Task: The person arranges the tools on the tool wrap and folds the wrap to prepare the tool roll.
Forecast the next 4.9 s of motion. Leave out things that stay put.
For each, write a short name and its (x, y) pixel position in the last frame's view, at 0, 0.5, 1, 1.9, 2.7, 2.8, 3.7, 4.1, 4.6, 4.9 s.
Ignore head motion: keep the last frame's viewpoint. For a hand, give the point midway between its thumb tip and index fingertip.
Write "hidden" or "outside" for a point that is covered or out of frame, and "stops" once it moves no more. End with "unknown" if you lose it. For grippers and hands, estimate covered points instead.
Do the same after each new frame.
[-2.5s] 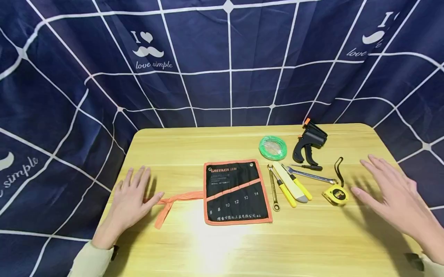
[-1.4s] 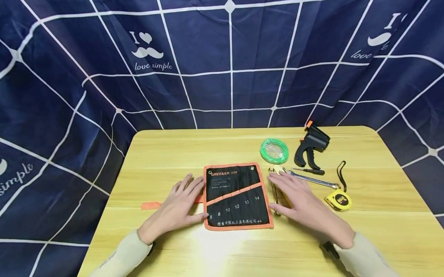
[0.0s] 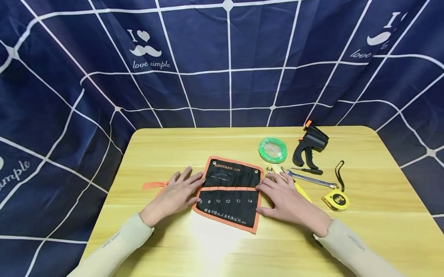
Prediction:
left hand: (209, 191) (206, 188) (205, 184) (206, 191) (210, 198) (211, 198) (211, 201) (213, 202) stops
right hand: (263, 199) (262, 195) (260, 200) (262, 196) (259, 200) (257, 200) (253, 199) (254, 200) (259, 197) (274, 195)

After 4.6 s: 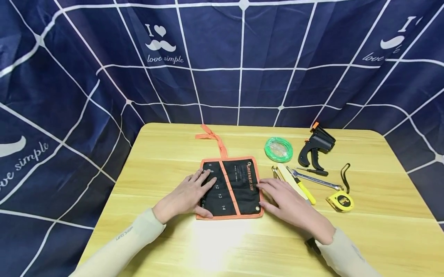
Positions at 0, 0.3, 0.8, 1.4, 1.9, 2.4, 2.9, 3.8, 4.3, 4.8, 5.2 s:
cream utility knife with gray end: (291, 182) (291, 182) (291, 182) (291, 183) (290, 182) (292, 181) (292, 178) (282, 188) (274, 200) (268, 207) (268, 211)
right hand: (264, 194) (279, 193) (300, 195) (309, 197) (307, 197) (308, 202) (309, 196) (301, 200) (295, 208) (289, 215) (288, 216)

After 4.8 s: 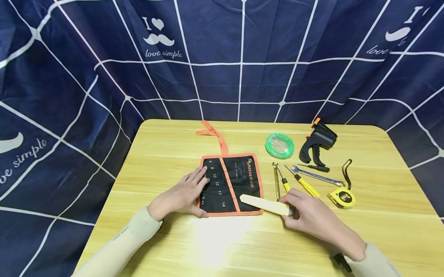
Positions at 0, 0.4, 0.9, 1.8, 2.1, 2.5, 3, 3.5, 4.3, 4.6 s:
cream utility knife with gray end: (267, 205) (266, 208) (265, 208) (253, 204) (251, 204) (249, 204) (247, 204) (245, 205) stops
right hand: (289, 212) (288, 213) (287, 212) (271, 206) (267, 207) (261, 209) (257, 209) (254, 208) stops

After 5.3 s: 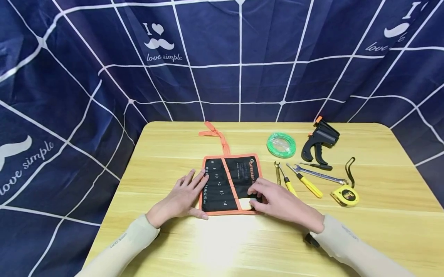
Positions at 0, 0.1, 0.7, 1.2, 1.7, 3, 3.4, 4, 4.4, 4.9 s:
large silver combination wrench: (321, 175) (321, 175) (321, 175) (321, 175) (321, 175) (315, 175) (316, 175) (316, 175) (316, 174) (312, 168)
right hand: (256, 201) (258, 199) (279, 188) (300, 179) (320, 176) (329, 178) (328, 179) (328, 179) (328, 180) (326, 171)

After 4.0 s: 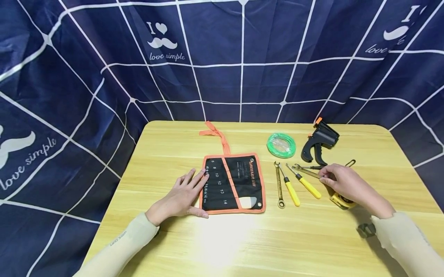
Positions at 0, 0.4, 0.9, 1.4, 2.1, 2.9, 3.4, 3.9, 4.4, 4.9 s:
large silver combination wrench: (316, 175) (314, 174) (311, 169) (300, 170) (285, 171) (262, 184) (257, 187) (250, 186) (242, 186) (240, 185)
right hand: (328, 179) (328, 180) (326, 172) (316, 173) (300, 173) (280, 183) (275, 188) (269, 190) (260, 189) (253, 186)

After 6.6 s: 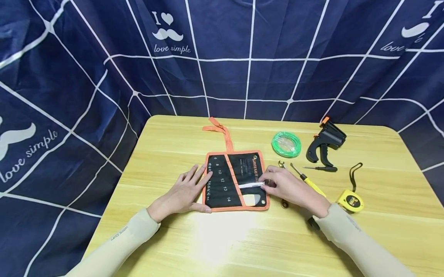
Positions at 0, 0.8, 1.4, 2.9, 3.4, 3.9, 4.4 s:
small ratchet wrench: (282, 165) (282, 165) (282, 165) (282, 165) (282, 165) (283, 185) (283, 185)
right hand: (266, 187) (262, 186) (260, 188) (283, 181) (290, 190) (291, 196) (295, 198)

